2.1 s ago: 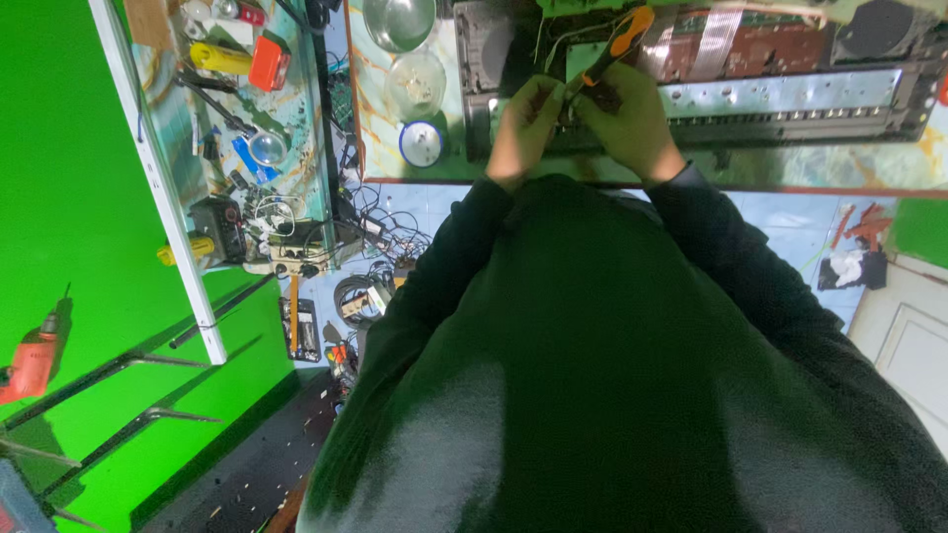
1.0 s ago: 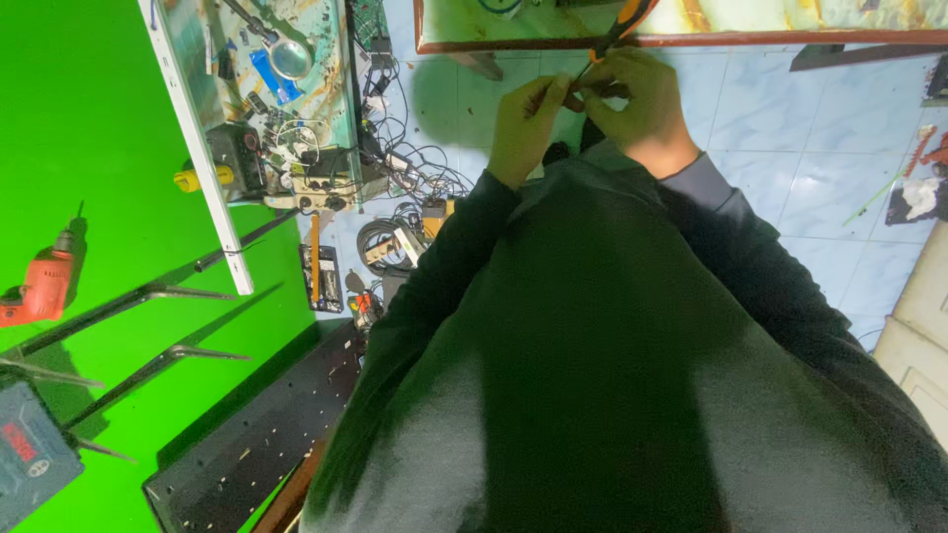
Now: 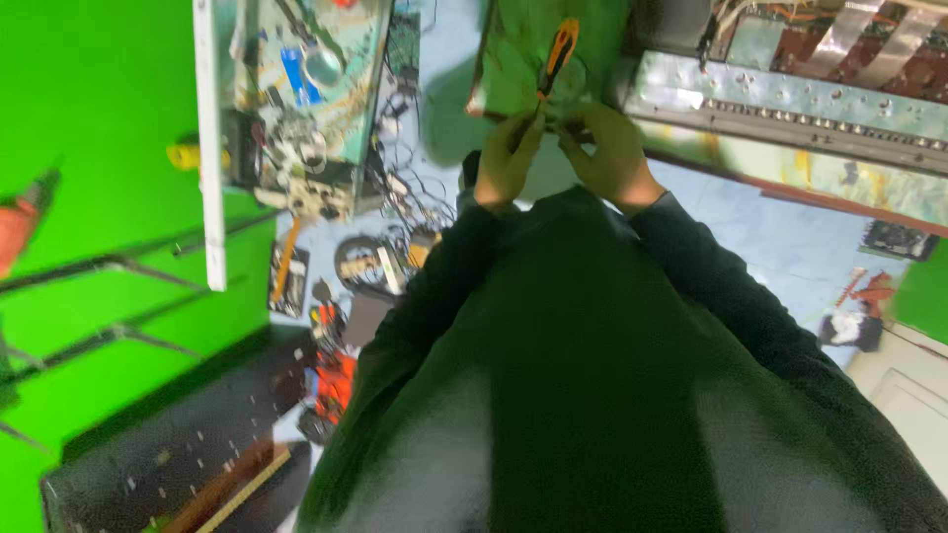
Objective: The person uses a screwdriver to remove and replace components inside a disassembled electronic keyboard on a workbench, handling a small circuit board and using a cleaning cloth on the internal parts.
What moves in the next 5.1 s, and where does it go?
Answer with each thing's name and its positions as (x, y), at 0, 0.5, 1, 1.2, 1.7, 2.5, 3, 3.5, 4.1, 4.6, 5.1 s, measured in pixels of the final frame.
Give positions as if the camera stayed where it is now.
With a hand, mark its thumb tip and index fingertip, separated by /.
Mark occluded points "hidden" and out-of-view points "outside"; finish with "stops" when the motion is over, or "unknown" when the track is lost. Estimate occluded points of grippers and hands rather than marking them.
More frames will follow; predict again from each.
orange and black screwdriver: (554, 68) (516, 29) (498, 43) (499, 47) (501, 53) (621, 108) (746, 179) (801, 156) (840, 159) (802, 133) (801, 152)
left hand: (538, 127)/(543, 120) (493, 69)/(507, 71) (484, 62)/(492, 80) (484, 61)/(485, 85) (485, 66)/(484, 88) (572, 109)/(573, 107) (676, 142)/(686, 132) (702, 101)/(729, 81) (724, 104)/(746, 79) stops
right hand: (562, 140)/(563, 122) (502, 86)/(501, 75) (494, 95)/(504, 87) (500, 92)/(510, 87) (501, 97)/(511, 89) (586, 106)/(590, 118) (722, 158)/(723, 153) (738, 100)/(745, 85) (784, 79)/(786, 77) (755, 88)/(759, 90) (766, 81)/(766, 79)

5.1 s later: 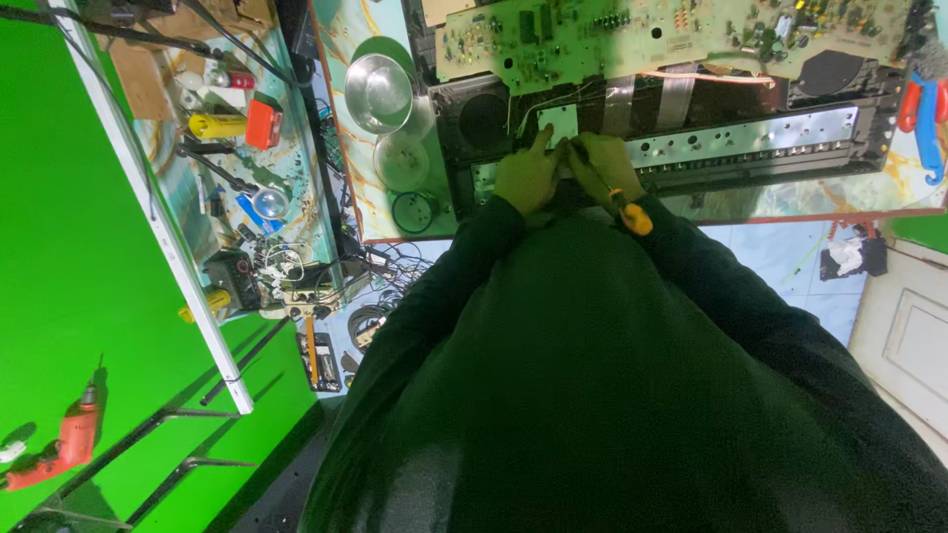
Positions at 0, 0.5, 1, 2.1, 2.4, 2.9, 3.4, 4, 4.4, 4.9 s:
orange and black screwdriver: (622, 204) (629, 199) (624, 189) (582, 153) (592, 146) (579, 148) (575, 149) (588, 141) (592, 144) (597, 144)
left hand: (550, 171)/(563, 137) (553, 167)/(563, 137) (553, 170)/(564, 141) (593, 158)/(599, 146) (593, 158)/(603, 136) (577, 165)/(590, 142) (570, 165)/(583, 142) (584, 157)/(587, 136) (586, 155)/(582, 135) (589, 160)/(584, 129)
right hand: (568, 149)/(570, 145) (568, 149)/(570, 148) (569, 147)/(571, 147) (628, 129)/(616, 108) (595, 165)/(600, 128) (574, 162)/(583, 134) (572, 159)/(578, 140) (588, 153)/(585, 126) (591, 156)/(593, 116) (597, 162)/(602, 125)

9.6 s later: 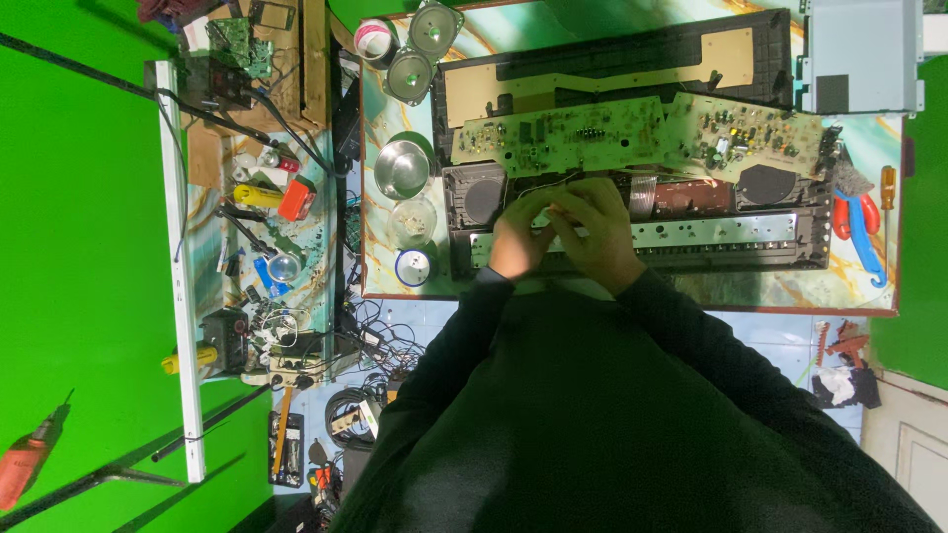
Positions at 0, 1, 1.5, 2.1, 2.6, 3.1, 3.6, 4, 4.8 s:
orange and black screwdriver: (551, 209) (550, 206) (556, 203) (548, 204) (567, 208) (591, 201) (587, 202) (596, 211) (619, 198)
left hand: (553, 223)/(551, 195) (552, 220)/(546, 195) (556, 219)/(554, 191) (545, 231)/(546, 201) (549, 227)/(548, 223) (547, 226)/(550, 220) (541, 224)/(547, 217) (543, 219)/(548, 215) (545, 218)/(540, 203)
right hand: (554, 211)/(553, 193) (552, 219)/(549, 194) (556, 207)/(557, 176) (545, 228)/(549, 191) (551, 212)/(552, 197) (557, 219)/(560, 216) stops

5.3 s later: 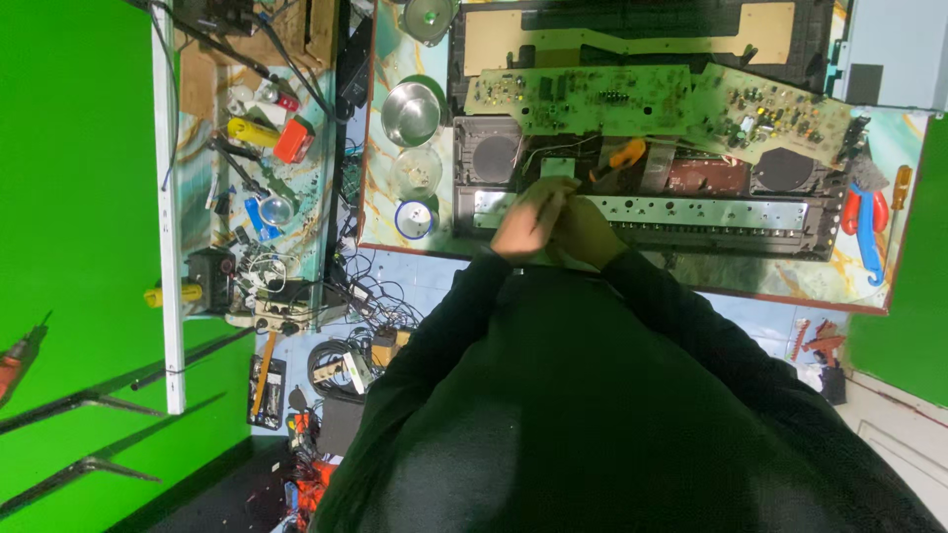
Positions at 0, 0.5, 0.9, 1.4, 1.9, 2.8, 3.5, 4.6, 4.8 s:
orange and black screwdriver: (615, 161) (488, 175) (340, 254) (274, 282) (255, 245) (283, 187) (332, 202) (374, 239) (374, 240)
left hand: (555, 200)/(567, 187) (508, 246)/(506, 238) (365, 306)/(371, 299) (304, 326)/(309, 328) (277, 283)/(291, 290) (260, 209)/(268, 216) (317, 209)/(306, 212) (355, 222)/(373, 219) (359, 220)/(373, 218)
right hand: (549, 228)/(550, 218) (490, 279)/(485, 257) (386, 314)/(383, 293) (298, 341)/(297, 329) (290, 295)/(290, 284) (283, 221)/(287, 219) (321, 231)/(326, 230) (353, 235)/(368, 237) (357, 235)/(369, 237)

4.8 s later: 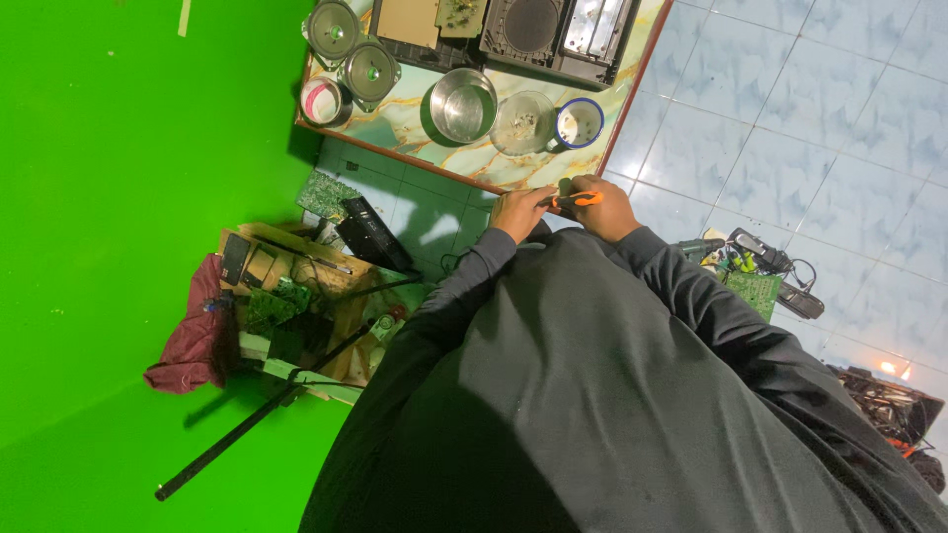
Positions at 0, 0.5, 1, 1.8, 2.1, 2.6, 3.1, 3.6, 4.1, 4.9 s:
orange and black screwdriver: (576, 198) (579, 201) (582, 205) (575, 202) (587, 184) (643, 168) (752, 168) (767, 110) (768, 54) outside
left hand: (548, 204)/(553, 187) (547, 205)/(554, 192) (556, 208)/(565, 191) (551, 206)/(551, 191) (553, 200)/(550, 192) (588, 184)/(582, 180) (654, 184)/(656, 173) (659, 132)/(661, 122) (628, 90)/(636, 75) (571, 43)/(558, 26)
right hand: (564, 205)/(572, 194) (564, 205)/(571, 192) (564, 209)/(571, 191) (586, 208)/(584, 190) (567, 218)/(566, 196) (603, 182)/(601, 180) (668, 175)/(673, 173) (672, 124)/(678, 120) (640, 83)/(643, 78) (579, 9)/(570, 0)

